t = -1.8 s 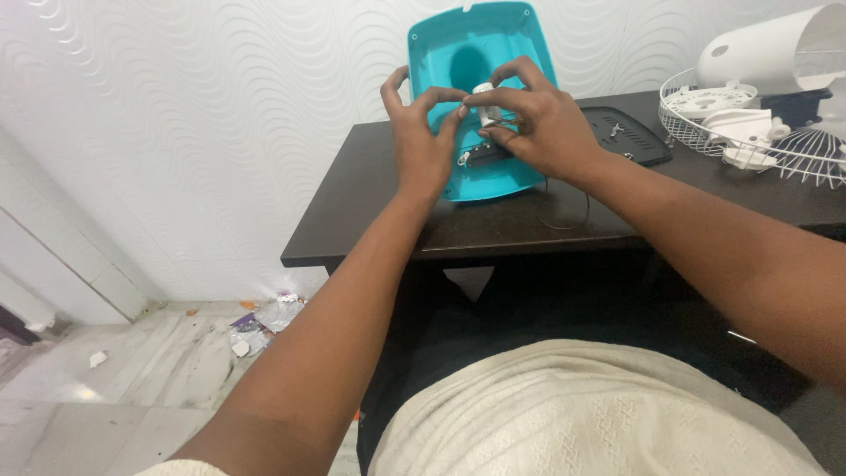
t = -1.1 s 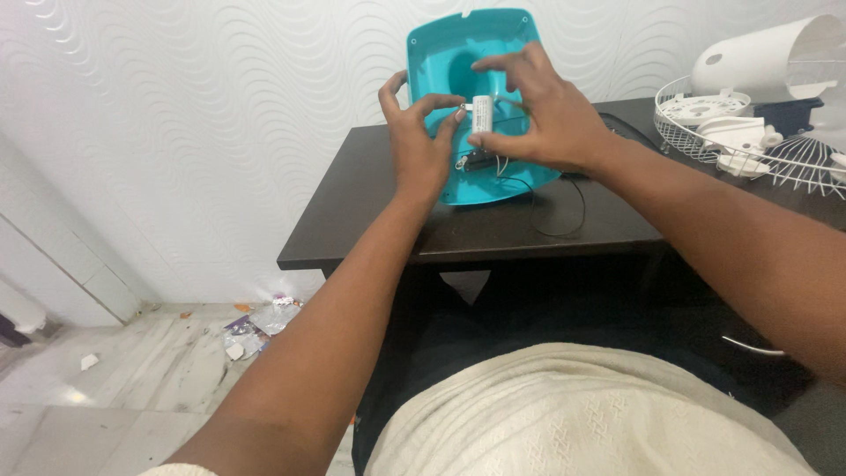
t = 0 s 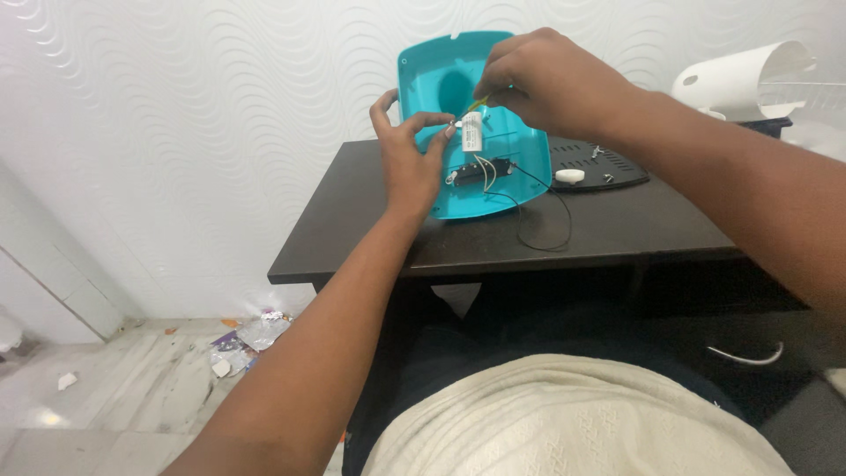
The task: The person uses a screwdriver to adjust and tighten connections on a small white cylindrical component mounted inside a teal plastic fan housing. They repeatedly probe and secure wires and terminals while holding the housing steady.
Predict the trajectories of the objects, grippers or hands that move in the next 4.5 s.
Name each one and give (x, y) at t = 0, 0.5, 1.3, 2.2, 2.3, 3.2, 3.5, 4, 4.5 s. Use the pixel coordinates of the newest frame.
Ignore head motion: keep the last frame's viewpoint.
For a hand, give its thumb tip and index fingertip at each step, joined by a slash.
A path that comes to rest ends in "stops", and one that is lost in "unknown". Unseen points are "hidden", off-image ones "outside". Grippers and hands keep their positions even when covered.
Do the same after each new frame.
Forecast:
left hand: (453, 130)/(450, 122) (451, 128)/(447, 120) (454, 132)/(453, 125) (449, 134)/(444, 127) (449, 133)/(445, 125) (429, 130)/(434, 100) (416, 135)/(429, 102) stops
right hand: (492, 96)/(483, 93) (486, 98)/(487, 80) (467, 283)/(417, 249) (460, 146)/(456, 120) (459, 145)/(452, 123) (458, 159)/(448, 127) stops

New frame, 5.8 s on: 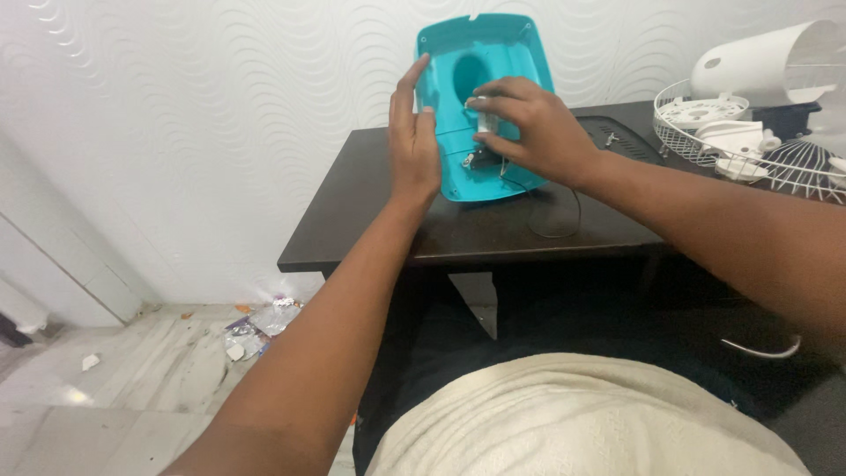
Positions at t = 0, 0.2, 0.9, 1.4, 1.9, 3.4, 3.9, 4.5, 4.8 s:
left hand: (425, 111)/(425, 58) (419, 108)/(403, 55) (419, 105)/(405, 52) (457, 109)/(450, 92) (459, 115)/(455, 106) (435, 94)/(448, 80) (429, 96)/(445, 82) stops

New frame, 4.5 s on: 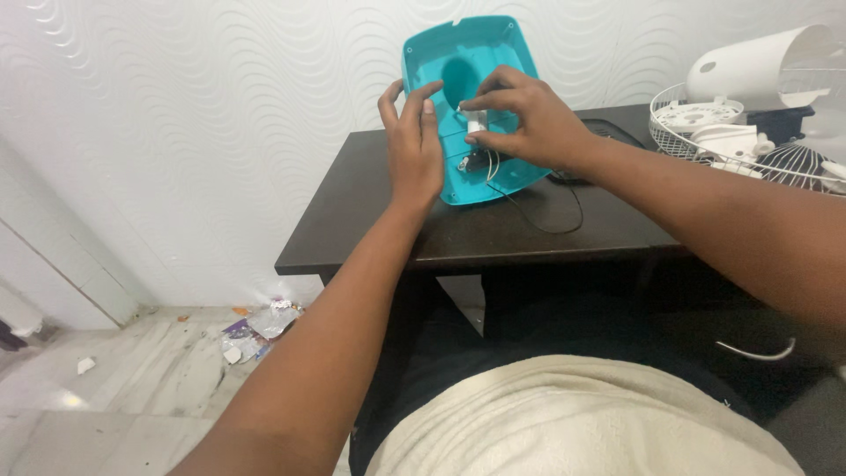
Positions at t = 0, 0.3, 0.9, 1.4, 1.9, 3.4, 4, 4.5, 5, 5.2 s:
left hand: (423, 100)/(440, 84) (425, 99)/(441, 87) (425, 96)/(440, 86) (424, 96)/(440, 86) (425, 94)/(441, 85) (421, 95)/(439, 86) (423, 94)/(439, 85) (422, 92)/(438, 85) (451, 120)/(449, 112) (452, 120)/(450, 110)

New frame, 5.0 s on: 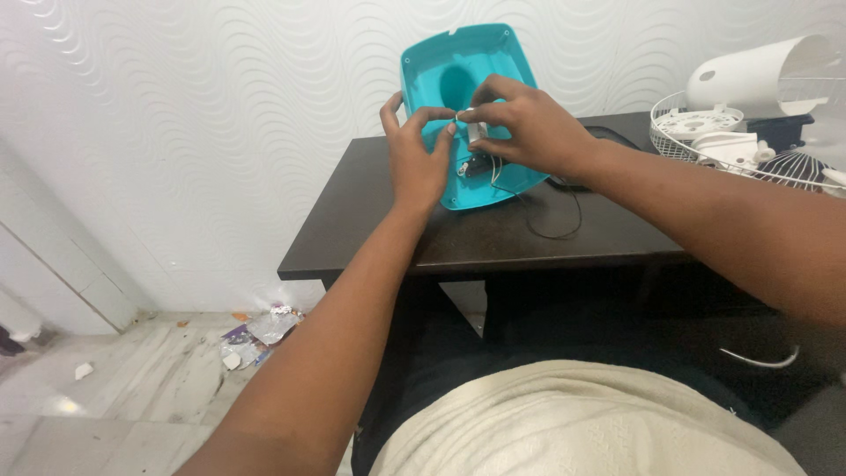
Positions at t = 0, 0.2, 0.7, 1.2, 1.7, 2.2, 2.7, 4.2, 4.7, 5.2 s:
left hand: (452, 127)/(450, 119) (453, 127)/(451, 117) (443, 123)/(448, 110) (443, 119)/(446, 98) (438, 114)/(446, 99) (432, 108)/(446, 100) (437, 112)/(446, 102) (296, 437)/(321, 455) unknown

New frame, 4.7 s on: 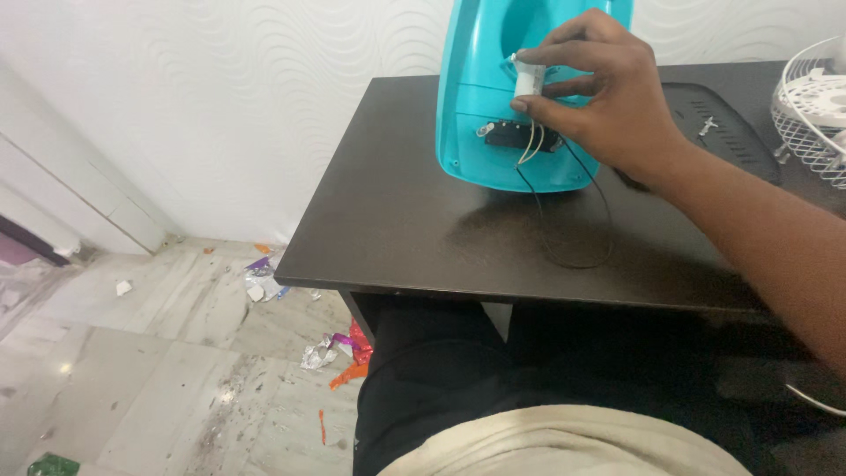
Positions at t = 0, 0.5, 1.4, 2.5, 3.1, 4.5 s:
teal plastic fan housing: (529, 73) (531, 76) (537, 70) (506, 50) (495, 62) (529, 42)
white cylindrical capacitor: (529, 79) (528, 83) (533, 85) (499, 72) (502, 93) (534, 56)
right hand: (521, 101)/(521, 63) (521, 103)/(522, 74) (526, 109)/(517, 66) (490, 97)/(498, 59) (492, 124)/(487, 79) (532, 88)/(520, 43)

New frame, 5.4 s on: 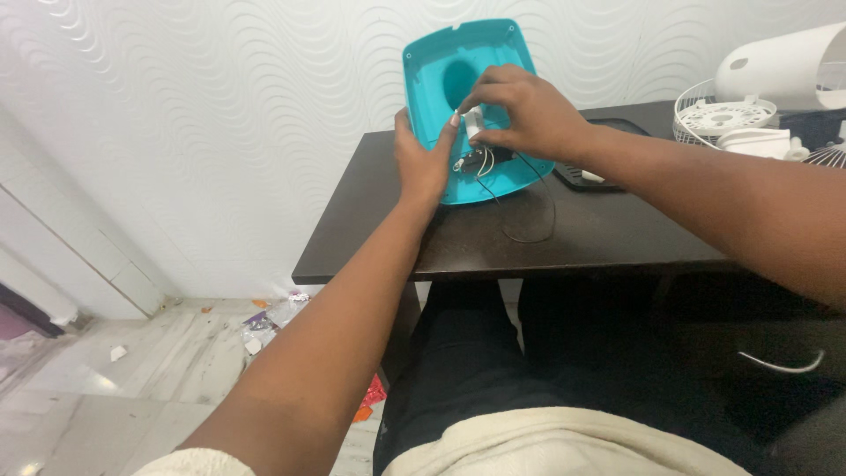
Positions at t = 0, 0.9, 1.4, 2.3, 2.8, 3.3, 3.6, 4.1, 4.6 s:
left hand: (456, 118)/(423, 107) (462, 124)/(447, 99) (461, 118)/(458, 111) (472, 122)/(466, 114) stops
right hand: (475, 142)/(468, 113) (480, 142)/(474, 109) (483, 141)/(473, 103) (485, 149)/(487, 113) (485, 147)/(476, 115) (485, 150)/(475, 116) (483, 149)/(477, 117) (486, 149)/(478, 118) (519, 132)/(512, 103)

